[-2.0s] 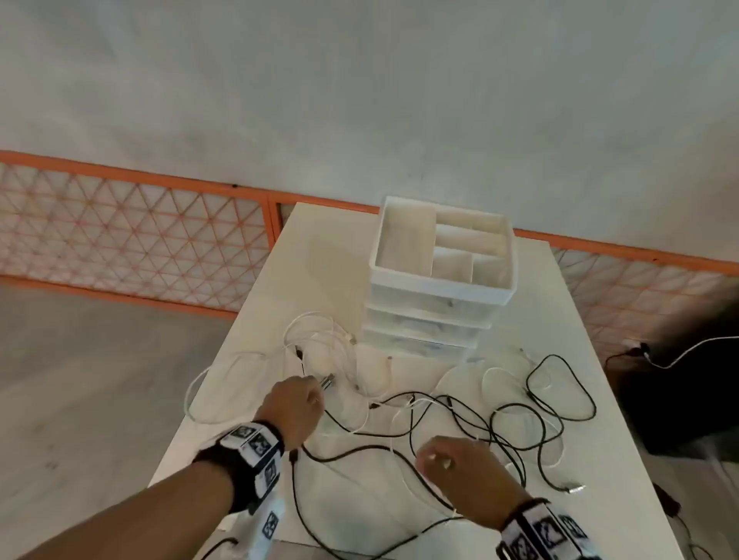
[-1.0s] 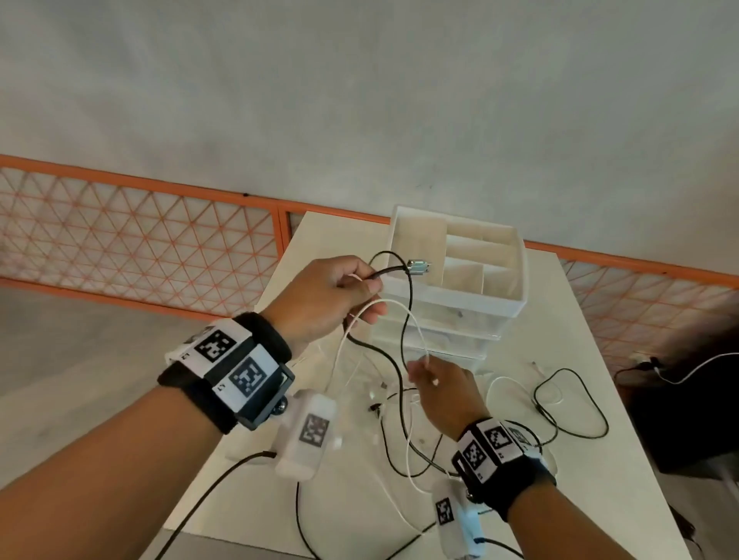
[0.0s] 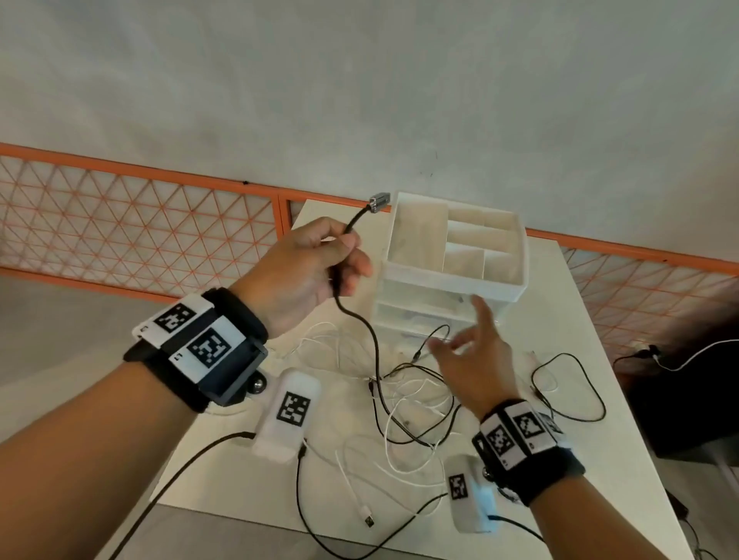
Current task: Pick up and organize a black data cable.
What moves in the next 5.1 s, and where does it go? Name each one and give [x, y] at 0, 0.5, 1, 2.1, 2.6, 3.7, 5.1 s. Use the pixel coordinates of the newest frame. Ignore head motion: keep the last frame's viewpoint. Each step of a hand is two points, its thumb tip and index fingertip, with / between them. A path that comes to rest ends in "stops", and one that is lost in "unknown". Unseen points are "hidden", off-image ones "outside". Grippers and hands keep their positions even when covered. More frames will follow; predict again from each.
thick black cable with silver plug: [374, 346] [375, 287] [425, 241] [472, 199] [467, 220] [410, 336] [388, 399]
left hand: [352, 243]/[358, 249] [276, 214]/[276, 196] [381, 276]/[360, 262] [417, 119]/[424, 153] [431, 187]/[433, 210] [350, 332]/[355, 350] [294, 390]/[304, 405]
right hand: [431, 337]/[467, 293] [445, 369]/[447, 389] [466, 270]/[457, 285] [476, 368]/[480, 362] [508, 266]/[490, 292] [456, 340]/[458, 284] [322, 470]/[314, 451]

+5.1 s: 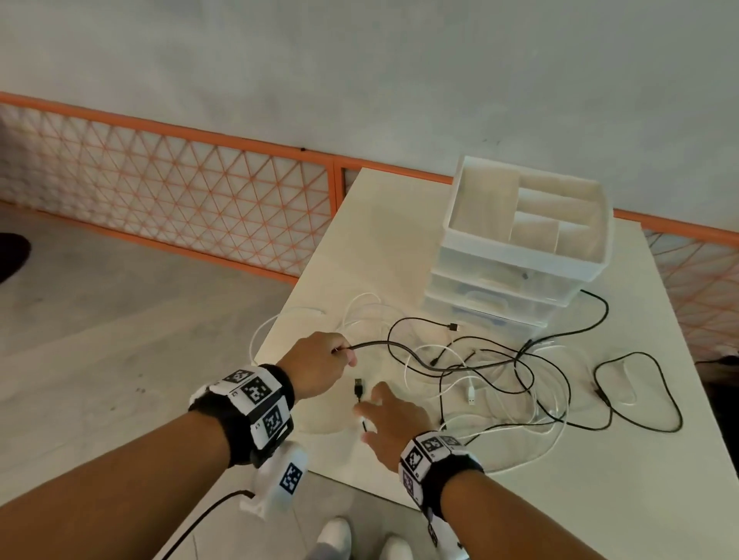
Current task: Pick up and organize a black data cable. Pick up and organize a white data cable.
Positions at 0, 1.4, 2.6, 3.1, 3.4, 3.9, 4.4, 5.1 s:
thick black cable with silver plug: [439, 368] [425, 268] [444, 272] [495, 274] [420, 321] [403, 290] [403, 290] [548, 217]
white data cable: [312, 312] [462, 242] [551, 213] [588, 37] [618, 223] [485, 226] [472, 238] [559, 223]
left hand: [345, 349]/[354, 365] [390, 212]/[359, 237] [402, 149]/[411, 174] [536, 287]/[526, 281] [452, 241]/[457, 241] [456, 216]/[436, 230] [433, 179]/[439, 210] [524, 141]/[506, 181]
right hand: [366, 430]/[359, 411] [494, 288]/[501, 301] [589, 294]/[582, 322] [587, 149]/[553, 190] outside [676, 261]/[646, 267] [630, 288]/[661, 245] [515, 264]/[521, 271]

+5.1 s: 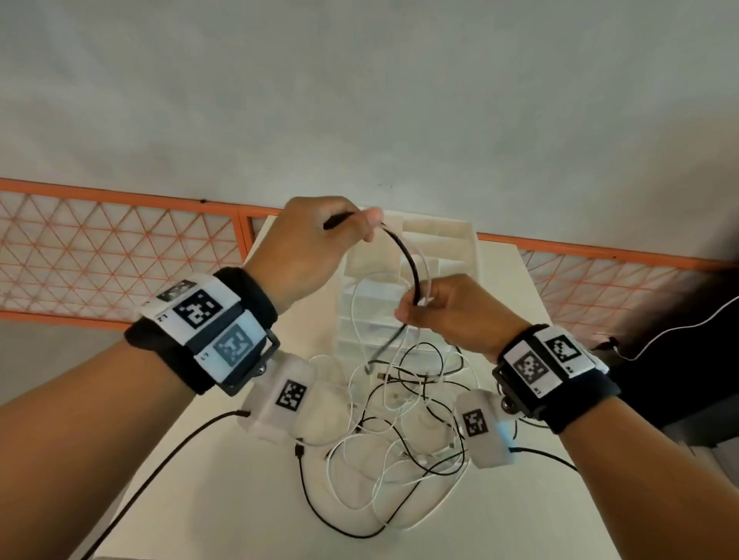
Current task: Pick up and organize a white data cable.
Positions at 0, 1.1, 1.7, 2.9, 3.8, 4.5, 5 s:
thick black cable with silver plug: [412, 268] [362, 404] [338, 374] [321, 379] [299, 346] [318, 360] [318, 227]
white data cable: [423, 271] [333, 399] [298, 344] hidden hidden [307, 389] [312, 228]
white data cable: hidden hidden [422, 357] [482, 317] [353, 275] [358, 255] [342, 237]
left hand: [376, 208]/[368, 242] [280, 368]/[286, 388] [262, 307]/[265, 324] [298, 304]/[290, 306] [286, 273]/[294, 282] [296, 307]/[302, 330] [197, 121]/[211, 149]
right hand: [396, 310]/[403, 315] [480, 341]/[498, 302] [432, 327]/[427, 331] [459, 257]/[452, 259] [361, 276]/[350, 281] [382, 266]/[378, 275] [365, 353]/[368, 369]

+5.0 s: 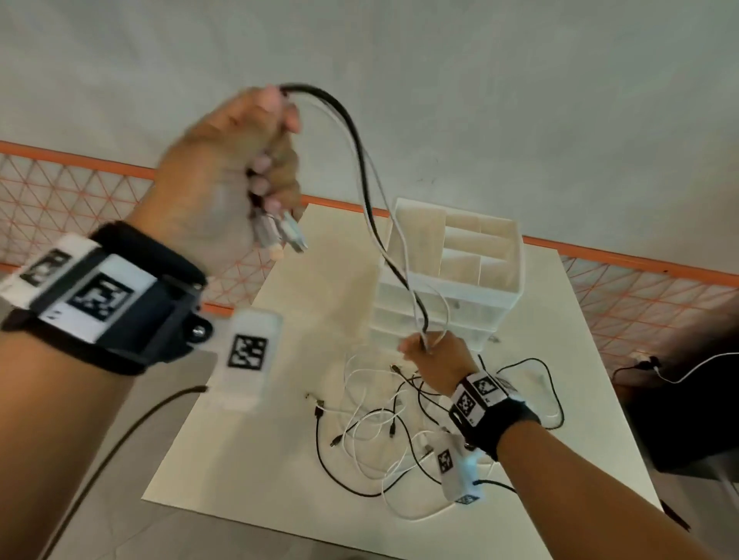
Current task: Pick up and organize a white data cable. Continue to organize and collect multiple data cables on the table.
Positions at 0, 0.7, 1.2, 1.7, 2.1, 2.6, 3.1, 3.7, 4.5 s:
thick black cable with silver plug: [369, 214] [430, 223] [341, 195] [301, 312] [323, 228] [300, 317] [325, 296] [359, 309] [346, 306]
white data cable: [364, 214] [359, 137] [191, 192] [217, 221] [245, 214] [332, 309] [308, 297] [339, 312] [348, 300]
white data cable: [393, 225] [425, 128] [278, 109] [251, 199] [272, 202] hidden hidden hidden [342, 317]
white data cable: hidden hidden hidden hidden hidden [338, 394] [338, 394] [396, 394] [399, 272]
left hand: [278, 104]/[290, 130] [439, 340]/[428, 292] [371, 242]/[381, 264] [301, 280]/[304, 300] [332, 272]/[311, 290] [289, 294]/[285, 306] [307, 250]/[314, 261] [331, 266]/[333, 280] [332, 272]/[323, 283]
right hand: [400, 342]/[401, 358] [444, 199]/[438, 194] [388, 361]/[394, 355] [434, 381]/[444, 368] [456, 381]/[456, 338] [405, 419]/[391, 396] [403, 467]/[382, 435] [454, 338]/[444, 340] [504, 264]/[509, 285]

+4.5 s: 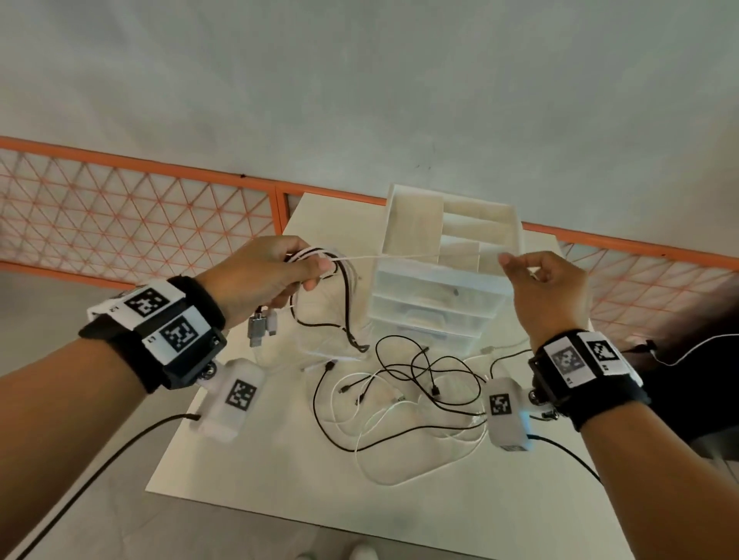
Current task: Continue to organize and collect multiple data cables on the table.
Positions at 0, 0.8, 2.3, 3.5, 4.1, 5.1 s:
thick black cable with silver plug: [344, 294] [334, 292] [290, 312] [330, 285] [326, 297] [349, 284]
white data cable: [346, 289] [344, 286] [310, 304] [324, 280] [315, 289] [335, 276]
white data cable: [341, 306] [341, 304] [317, 315] [335, 273] [331, 286] hidden
white data cable: [398, 256] [344, 276] [297, 286] [317, 291] [309, 294] hidden
white data cable: hidden [322, 397] [325, 171] [340, 262] [321, 283] hidden
white data cable: hidden hidden hidden [302, 384] [326, 389] [413, 241]
left hand: [330, 261]/[321, 272] [317, 247]/[315, 255] [245, 246]/[258, 308] [259, 326]/[262, 352] [297, 330]/[293, 345] [354, 308]/[350, 333]
right hand: [504, 249]/[508, 270] [428, 278]/[417, 253] [320, 165]/[324, 164] [354, 289]/[335, 247] [358, 401]/[366, 404] [447, 226]/[445, 246]

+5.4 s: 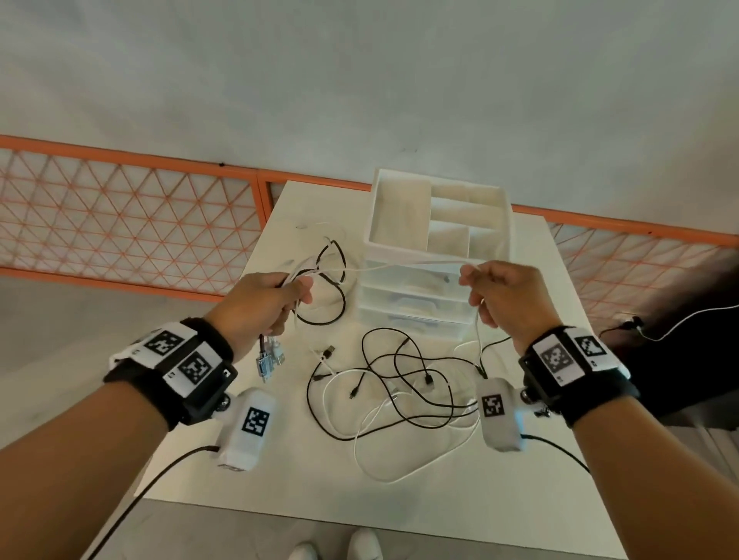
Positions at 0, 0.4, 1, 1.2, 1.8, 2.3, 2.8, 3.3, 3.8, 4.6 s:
thick black cable with silver plug: [333, 283] [324, 284] [321, 307] [313, 309] [309, 309] [303, 314] [314, 316] [338, 307] [361, 302] [363, 313]
white data cable: [318, 271] [315, 271] [297, 300] [288, 298] [297, 304] [302, 295] [308, 313] [342, 286] [380, 286] [362, 283]
white data cable: hidden [327, 275] [316, 286] [312, 290] [300, 303] [308, 300] [314, 317] [344, 286] [381, 288] [363, 285]
white data cable: hidden [303, 263] [302, 281] [301, 287] [300, 306] [299, 293] [304, 314] [341, 288] [377, 287] [360, 286]
white data cable: hidden hidden hidden hidden [302, 302] [304, 289] [311, 310] [345, 283] [382, 283] [364, 280]
white data cable: [398, 266] [427, 257] [403, 162] [352, 163] [323, 286] [323, 275] [329, 304] [350, 281] [386, 281] [368, 279]
thin black data cable: [445, 375] [445, 375] [445, 375] [445, 375] [445, 375] [445, 375] [445, 375] [473, 390] [448, 281] [455, 295]
left hand: [311, 276]/[309, 300] [282, 255]/[264, 273] [313, 346]/[295, 373] [272, 321]/[253, 362] [309, 317]/[281, 339] [297, 308]/[285, 331] [290, 329]/[295, 349] [346, 298]/[359, 306] [411, 295]/[404, 296] [396, 299]/[385, 299]
right hand: [462, 264]/[462, 285] [447, 256]/[438, 276] [475, 101]/[438, 137] [392, 158]/[383, 156] [310, 301]/[320, 281] [355, 297]/[342, 231] [368, 319]/[359, 286] [434, 418]/[431, 418] [435, 271]/[424, 268] [458, 275]/[454, 247]

